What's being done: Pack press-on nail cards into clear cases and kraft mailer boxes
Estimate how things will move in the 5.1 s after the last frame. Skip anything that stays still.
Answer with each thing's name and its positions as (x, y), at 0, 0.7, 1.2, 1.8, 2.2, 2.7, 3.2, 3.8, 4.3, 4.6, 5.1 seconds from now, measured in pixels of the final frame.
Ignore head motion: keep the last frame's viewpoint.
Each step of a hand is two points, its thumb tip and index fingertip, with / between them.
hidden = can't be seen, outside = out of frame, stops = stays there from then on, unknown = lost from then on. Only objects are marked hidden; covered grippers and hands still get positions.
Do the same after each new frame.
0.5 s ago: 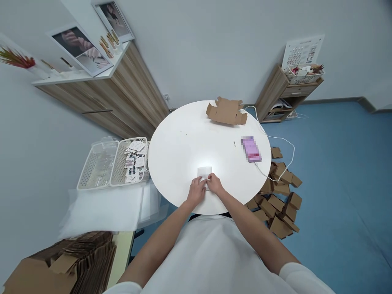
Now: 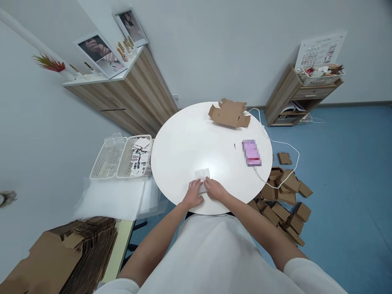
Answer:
white foam-wrapped nail case: (203, 178) (204, 176) (203, 177) (172, 163) (161, 153) stops
kraft mailer box: (46, 263) (46, 263) (46, 263) (46, 263) (46, 263) (46, 263) (46, 263) (48, 269) (59, 266) (39, 270) (46, 257)
left hand: (200, 198)/(204, 185) (200, 176)/(194, 171) (199, 182)/(197, 179) (166, 169)/(165, 165) (158, 164)/(155, 156) (159, 165)/(154, 157) (151, 190)/(151, 184) (64, 276)/(60, 272) (58, 291)/(49, 287) outside outside
right hand: (209, 192)/(204, 186) (208, 174)/(210, 170) (209, 185)/(208, 175) (174, 170)/(175, 163) (161, 159)/(163, 153) (158, 160)/(162, 152) (153, 182)/(152, 176) (73, 258)/(66, 261) (65, 246)/(57, 247) (39, 251)/(40, 246) (34, 267)/(62, 229)

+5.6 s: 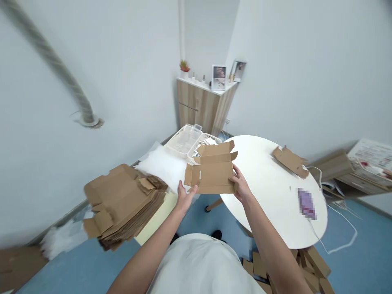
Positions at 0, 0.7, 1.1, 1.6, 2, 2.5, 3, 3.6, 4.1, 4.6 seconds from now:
kraft mailer box: (214, 170) (258, 190) (259, 188) (257, 185) (257, 185) (261, 187) (257, 187) (259, 188) stops
left hand: (195, 186)/(187, 179) (243, 187)/(237, 180) (248, 199)/(254, 199) (242, 192)/(246, 196) (244, 191)/(254, 180) (250, 196)/(259, 184) (240, 187)/(238, 178) (249, 187)/(246, 183) (246, 187)/(246, 185) (253, 193)/(249, 180)
right hand: (230, 178)/(230, 164) (282, 205)/(282, 201) (276, 195)/(275, 189) (269, 189)/(270, 183) (271, 191)/(268, 186) (264, 206)/(269, 187) (264, 206)/(266, 188) (261, 208)/(265, 188) (264, 211)/(264, 188) (264, 212)/(264, 188)

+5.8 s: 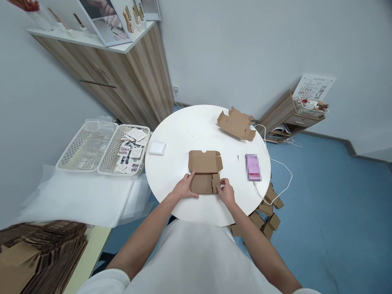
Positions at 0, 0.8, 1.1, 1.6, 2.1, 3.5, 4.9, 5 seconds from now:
white foam-wrapped nail case: (157, 148) (157, 148) (157, 148) (157, 149) (161, 152) (205, 184) hidden hidden
kraft mailer box: (205, 173) (207, 172) (208, 171) (208, 171) (208, 171) (208, 171) (205, 184) (203, 185)
left hand: (198, 197)/(195, 171) (194, 186)/(193, 180) (192, 185)/(190, 178) (159, 154)/(153, 148) (154, 154)/(154, 154) (197, 186)/(199, 179) (191, 179)/(191, 177) (192, 184)/(189, 176)
right hand: (219, 187)/(220, 182) (218, 188)/(221, 184) (221, 188)/(226, 184) (167, 153)/(170, 153) (166, 154)/(167, 153) (212, 188)/(210, 185) (222, 188)/(219, 189) (216, 191)/(218, 190)

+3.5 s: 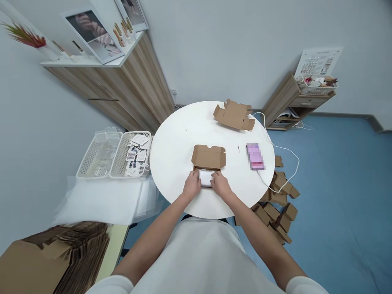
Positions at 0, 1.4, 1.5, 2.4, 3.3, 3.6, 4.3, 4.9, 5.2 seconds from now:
kraft mailer box: (208, 167) (206, 177) (205, 178) (202, 178) (202, 181) (203, 180) (210, 185) (244, 197) (297, 219)
left hand: (199, 180)/(200, 173) (192, 174)/(192, 173) (193, 179)/(190, 172) (190, 176)/(191, 174) (187, 176)/(188, 170) (188, 179)/(190, 173) (196, 187)/(196, 180) (232, 200)/(231, 184) (285, 219)/(287, 202)
right hand: (213, 181)/(211, 178) (223, 179)/(221, 180) (217, 183)/(220, 182) (215, 177)/(213, 177) (215, 187)/(218, 176) (214, 188)/(217, 178) (220, 195)/(227, 188) (257, 213)/(261, 205) (311, 237)/(314, 234)

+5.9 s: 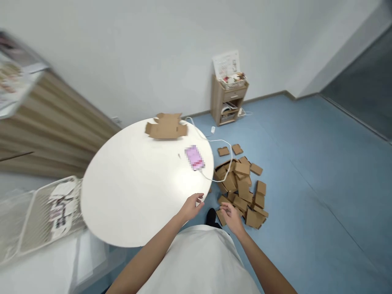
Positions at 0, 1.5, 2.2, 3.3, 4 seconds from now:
purple press-on nail card: (57, 212) (57, 212) (55, 216) (116, 213) (133, 202)
left hand: (204, 203)/(204, 196) (40, 240)/(41, 234) (55, 223)/(51, 221) (101, 224)/(108, 208) (127, 215)/(126, 194)
right hand: (223, 210)/(222, 205) (46, 226)/(49, 219) (56, 212)/(57, 211) (117, 227)/(122, 201) (139, 210)/(141, 190)

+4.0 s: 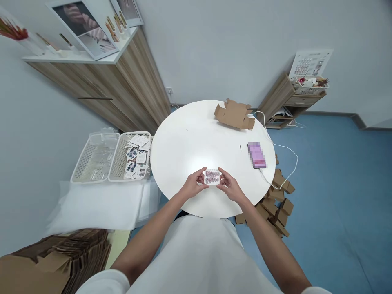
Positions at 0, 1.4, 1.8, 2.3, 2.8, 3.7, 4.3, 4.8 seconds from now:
purple press-on nail card: (212, 176) (172, 173) (165, 163) stops
clear plastic case: (97, 175) (97, 175) (97, 175) (97, 175) (97, 175) (97, 175) (106, 173) (102, 171)
left hand: (209, 186)/(208, 168) (170, 186)/(167, 174) (164, 175)/(160, 164) (163, 175)/(158, 164) (161, 185)/(155, 174) (96, 197)/(96, 190) (105, 174)/(104, 171) (102, 174)/(100, 168)
right hand: (219, 186)/(220, 168) (174, 181)/(178, 171) (166, 172)/(170, 162) (166, 171)/(170, 162) (166, 175)/(169, 164) (110, 186)/(103, 180) (113, 173)/(111, 169) (109, 170)/(109, 169)

